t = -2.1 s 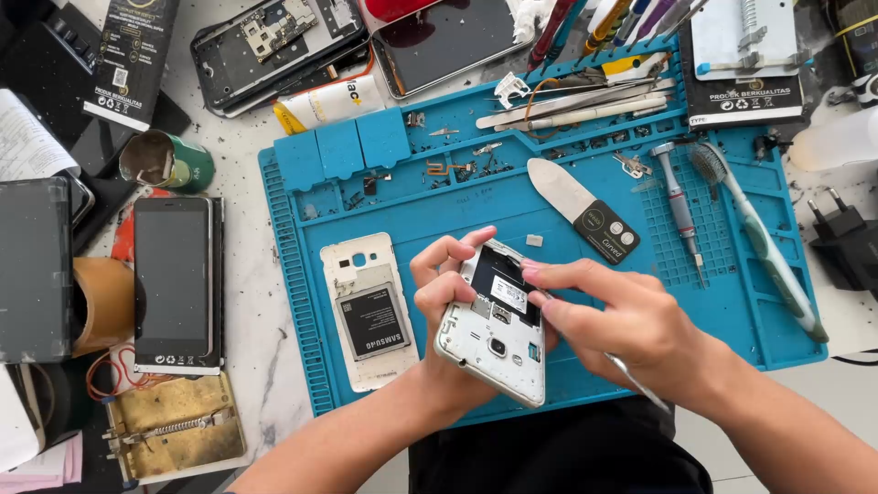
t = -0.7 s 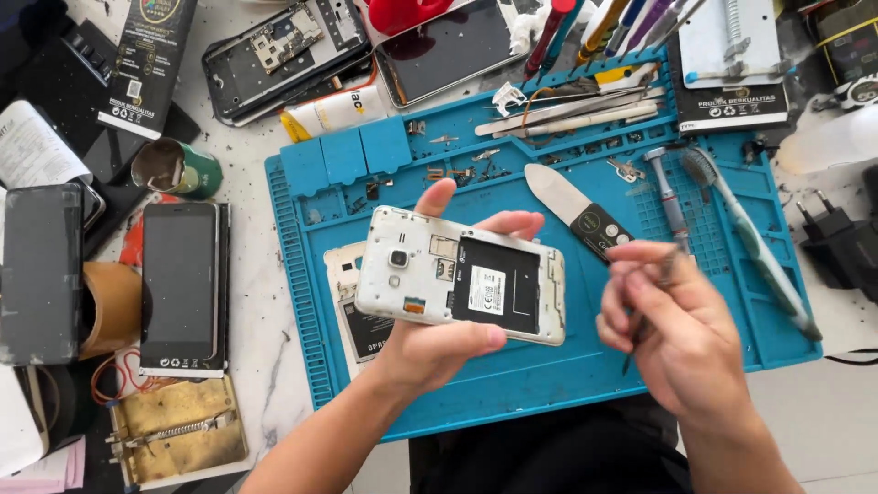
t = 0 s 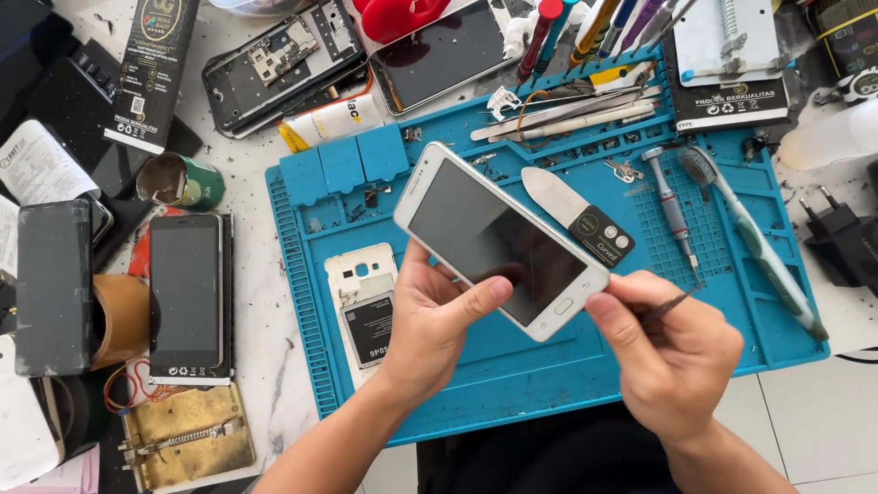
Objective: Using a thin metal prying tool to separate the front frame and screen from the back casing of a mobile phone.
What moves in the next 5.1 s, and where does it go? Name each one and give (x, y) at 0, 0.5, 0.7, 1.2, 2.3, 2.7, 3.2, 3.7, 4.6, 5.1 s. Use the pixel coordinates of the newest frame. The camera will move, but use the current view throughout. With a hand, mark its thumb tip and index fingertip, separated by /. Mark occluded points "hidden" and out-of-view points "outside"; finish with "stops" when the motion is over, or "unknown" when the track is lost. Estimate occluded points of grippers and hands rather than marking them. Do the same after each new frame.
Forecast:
white smartphone without back cover: (499, 242) (483, 272) (473, 262) (565, 267) (512, 326) (509, 327) (508, 321) (512, 319) (508, 321) (505, 335)
thin metal prying tool: (650, 316) (643, 278) (663, 276) (724, 253) (773, 299) (737, 331) (651, 376) (734, 315) (696, 376) (678, 402)
left hand: (506, 288)/(462, 210) (506, 293)/(491, 238) (492, 282)/(476, 242) (486, 319)/(511, 248) (532, 304)/(541, 276) (530, 298)/(541, 268) (537, 313)/(524, 296) (538, 321)/(514, 309) (536, 320)/(516, 322) (514, 333)/(513, 315)
right hand: (598, 300)/(610, 279) (610, 284)/(592, 266) (659, 259)/(611, 266) (683, 276)/(687, 232) (681, 307)/(692, 293) (597, 300)/(642, 305) (586, 315)/(572, 287) (592, 305)/(605, 301) (578, 332)/(576, 318) (661, 380)/(588, 374)

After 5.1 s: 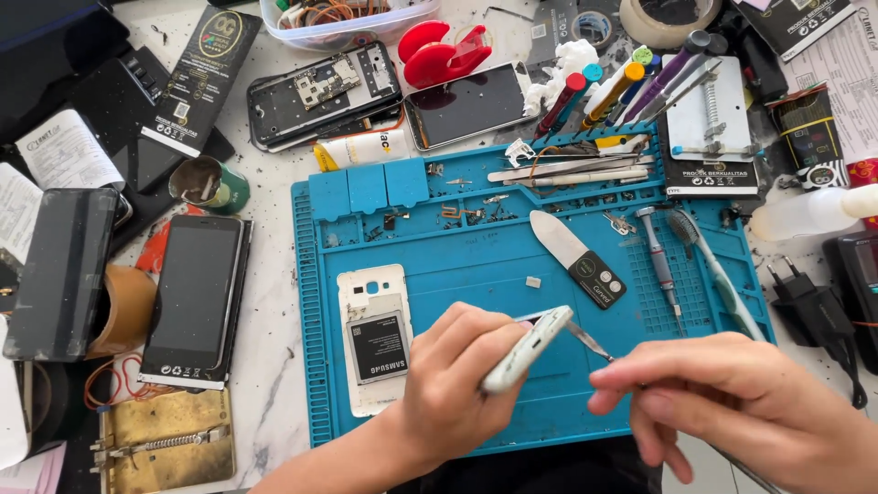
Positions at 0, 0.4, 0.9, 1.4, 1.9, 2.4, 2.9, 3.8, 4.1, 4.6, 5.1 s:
white smartphone without back cover: (521, 350) (530, 349) (535, 344) (533, 335) (515, 372) (521, 363) (530, 341) (532, 358) (538, 369) (546, 389) (554, 401)
thin metal prying tool: (672, 419) (680, 399) (684, 338) (703, 318) (783, 353) (754, 330) (718, 360) (787, 373) (791, 362) (824, 418) (823, 407)
left hand: (529, 348)/(529, 332) (535, 352)/(537, 317) (534, 353)/(543, 315) (533, 338)/(537, 307) (538, 367)/(544, 340) (542, 355)/(552, 323) (545, 351)/(532, 353) (551, 369)/(532, 366) (557, 383)/(538, 374) (568, 393)/(541, 389) (574, 402)/(520, 399)
right hand: (657, 399)/(593, 390) (627, 347)/(599, 324) (667, 318)/(592, 303) (675, 311)/(587, 284) (697, 345)/(655, 317) (638, 330)/(602, 305) (623, 335)/(596, 300) (639, 363)/(645, 387) (648, 372)/(658, 402) (653, 401)/(654, 398) (649, 424)/(644, 395)

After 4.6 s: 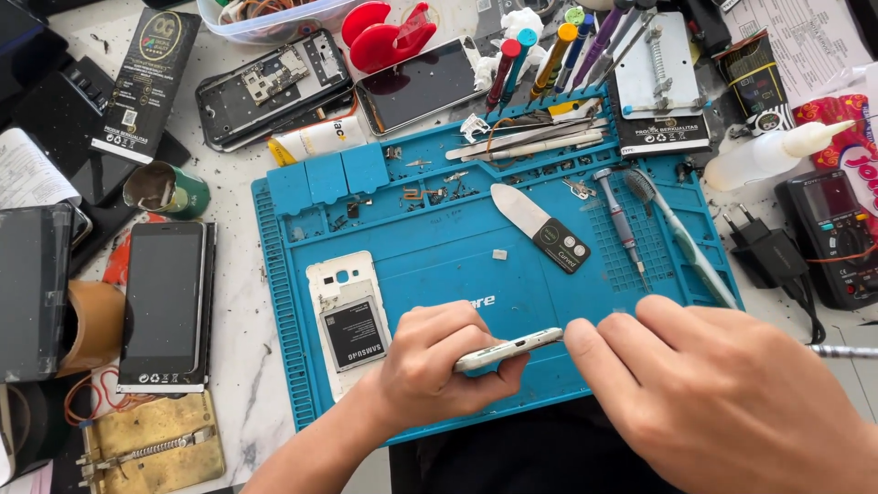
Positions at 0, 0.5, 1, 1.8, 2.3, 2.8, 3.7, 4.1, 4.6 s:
white smartphone without back cover: (505, 351) (512, 362) (510, 365) (496, 314) (502, 307) (502, 321) (494, 326) (494, 326) (490, 296)
thin metal prying tool: (755, 346) (753, 335) (739, 315) (724, 277) (661, 317) (729, 260) (698, 224) (686, 210) (725, 299)
left hand: (526, 353)/(499, 352) (531, 361)/(480, 363) (529, 368)/(488, 362) (516, 317)/(466, 327) (518, 307)/(474, 330) (522, 324)/(478, 329) (539, 372)/(460, 331) (538, 373)/(450, 330) (524, 304)/(458, 247)
right hand: (602, 350)/(605, 348) (599, 372)/(595, 346) (593, 367)/(609, 363) (604, 296)/(613, 327) (578, 301)/(562, 276) (619, 298)/(625, 324) (580, 308)/(621, 319) (569, 314)/(611, 311) (607, 299)/(589, 295)

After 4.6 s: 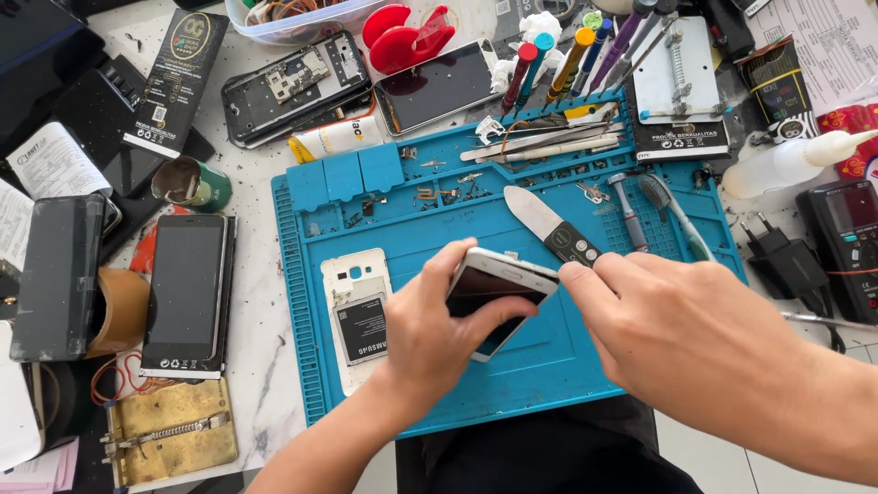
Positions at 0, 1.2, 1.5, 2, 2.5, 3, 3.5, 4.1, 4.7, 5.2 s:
white smartphone without back cover: (498, 296) (507, 279) (497, 275) (488, 271) (491, 266) (494, 269) (521, 270) (519, 271) (536, 267) (515, 262)
thin metal prying tool: (734, 307) (740, 334) (725, 323) (709, 333) (707, 374) (775, 296) (709, 241) (617, 360) (527, 424) (584, 315)
left hand: (531, 305)/(468, 247) (541, 302)/(541, 300) (541, 301)/(534, 293) (530, 290)/(526, 295) (537, 286)/(531, 286) (538, 288)/(537, 290) (549, 294)/(562, 297) (569, 310)/(482, 232) (533, 278)/(521, 276) (562, 279)/(477, 238)
right hand: (615, 304)/(596, 299) (578, 311)/(595, 296) (567, 300)/(577, 291) (549, 296)/(554, 286) (594, 296)/(580, 287) (784, 257)/(748, 247) (730, 250)/(678, 245) (535, 340)/(540, 324) (491, 328)/(491, 357) (486, 283)/(492, 296)

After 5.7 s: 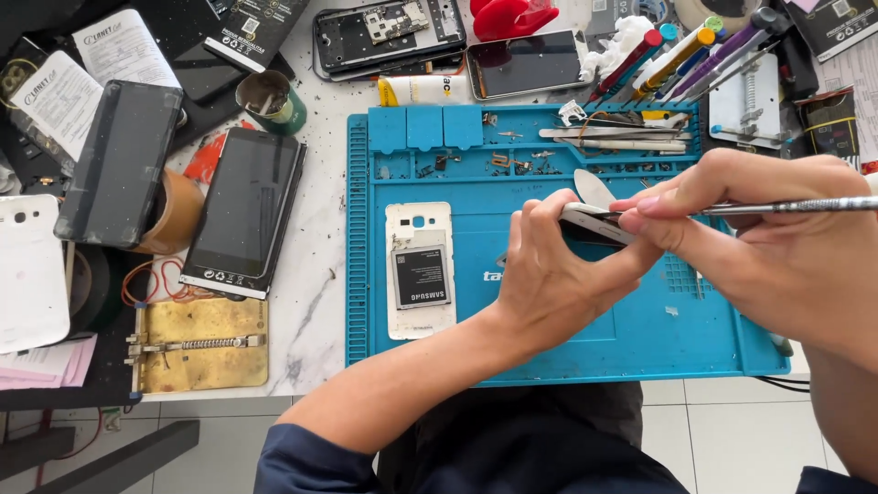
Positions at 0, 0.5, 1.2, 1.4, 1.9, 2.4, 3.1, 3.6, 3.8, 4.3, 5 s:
white smartphone without back cover: (602, 228) (597, 242) (594, 252) (599, 253) (603, 261) (602, 262) (601, 246) (603, 249) (603, 250) (594, 252) (594, 270)
thin metal prying tool: (755, 209) (763, 191) (782, 323) (812, 331) (790, 317) (780, 204) (813, 216) (800, 299) (788, 346) (789, 233) (832, 300)
left hand: (628, 237)/(651, 222) (623, 239)/(638, 241) (640, 263)/(579, 219) (653, 273)/(585, 222) (650, 280)/(579, 230) (627, 267)/(595, 249) (627, 253)/(645, 277) (648, 267)/(619, 260) (647, 264)/(626, 263) (635, 256)/(650, 290) (621, 289)/(582, 273)
right hand: (630, 208)/(647, 215) (629, 224)/(643, 213) (709, 317)/(665, 286) (666, 294)/(679, 300) (653, 295)/(654, 293) (646, 264)/(666, 259) (653, 248)/(666, 251) (679, 290)/(684, 288) (666, 300)/(656, 284) (656, 253)/(677, 260) (675, 289)/(686, 299)

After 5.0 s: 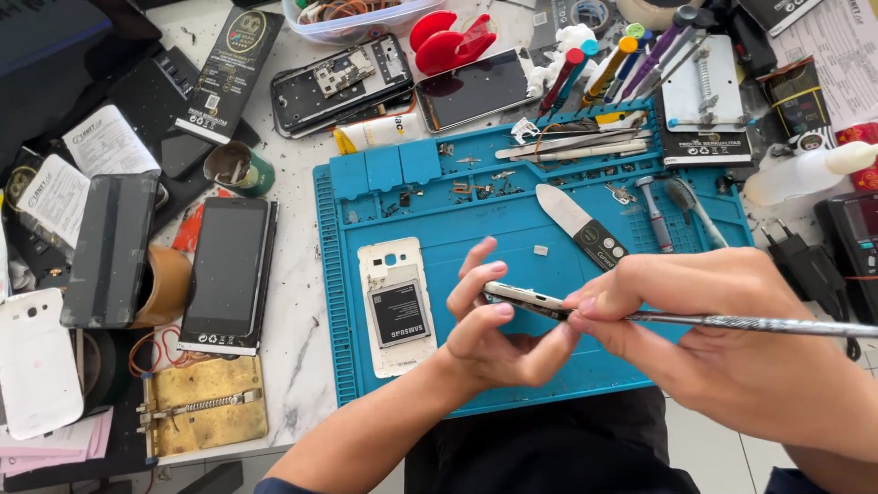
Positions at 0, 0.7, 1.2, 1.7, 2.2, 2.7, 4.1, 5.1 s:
white smartphone without back cover: (530, 302) (536, 285) (528, 263) (532, 259) (543, 259) (546, 259) (548, 252) (554, 242)
thin metal prying tool: (734, 322) (776, 290) (750, 287) (747, 257) (799, 330) (721, 385) (569, 413) (572, 415)
left hand: (566, 314)/(509, 312) (576, 305)/(549, 288) (571, 301)/(558, 288) (572, 288)/(573, 295) (576, 298)/(580, 289) (553, 305)/(579, 285) (592, 279)/(588, 274) (588, 266)/(596, 269)
right hand: (588, 323)/(603, 331) (585, 300)/(606, 312) (582, 282)/(606, 304) (591, 275)/(619, 293) (654, 280)/(684, 295) (627, 339)/(635, 331) (561, 334)/(567, 340) (560, 336)/(558, 341)

